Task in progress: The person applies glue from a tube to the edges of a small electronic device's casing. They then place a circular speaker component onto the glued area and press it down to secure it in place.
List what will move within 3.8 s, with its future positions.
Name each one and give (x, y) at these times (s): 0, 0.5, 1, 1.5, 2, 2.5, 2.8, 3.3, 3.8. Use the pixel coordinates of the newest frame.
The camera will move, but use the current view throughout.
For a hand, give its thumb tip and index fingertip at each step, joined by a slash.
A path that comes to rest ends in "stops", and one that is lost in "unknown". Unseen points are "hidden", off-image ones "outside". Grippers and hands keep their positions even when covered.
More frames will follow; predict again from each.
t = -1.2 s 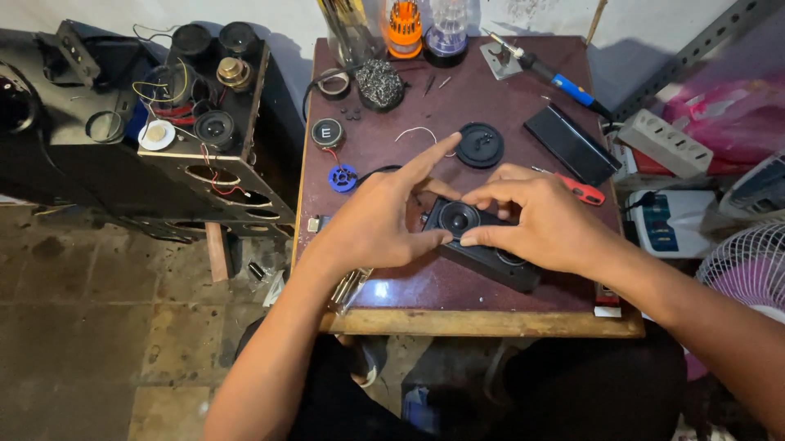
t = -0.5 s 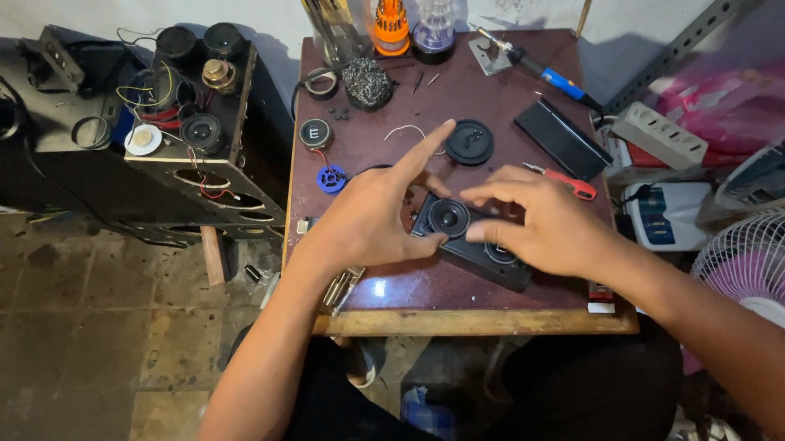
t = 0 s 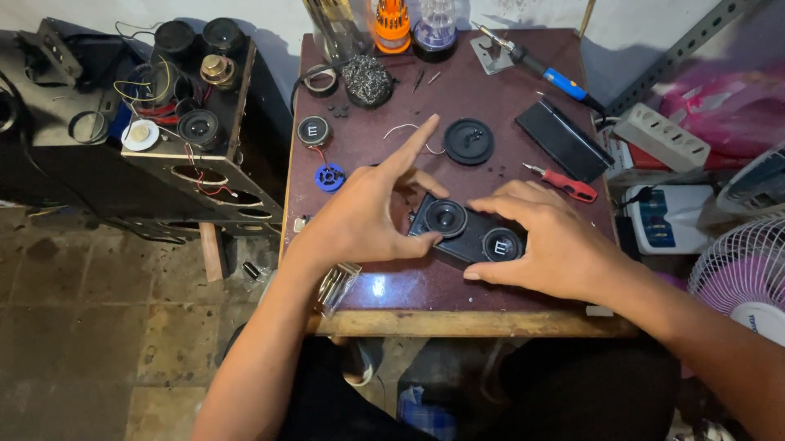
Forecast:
small round black speaker driver: (445, 218) (448, 216) (448, 214) (437, 211) (427, 207) (425, 212) (428, 214) (439, 218) (442, 220)
left hand: (433, 248)/(438, 118) (436, 232)/(430, 112) (433, 229)/(429, 109) (425, 234)/(427, 106) (416, 230)/(419, 107) (419, 238)/(423, 115) (420, 240)/(433, 118) (425, 242)/(443, 133) (427, 223)/(442, 145)
right hand: (478, 279)/(471, 210) (472, 279)/(467, 207) (478, 276)/(470, 209) (478, 282)/(473, 212) (479, 279)/(480, 214) (477, 272)/(478, 217) (473, 272)/(467, 212) (465, 269)/(465, 215) (456, 242)/(453, 200)

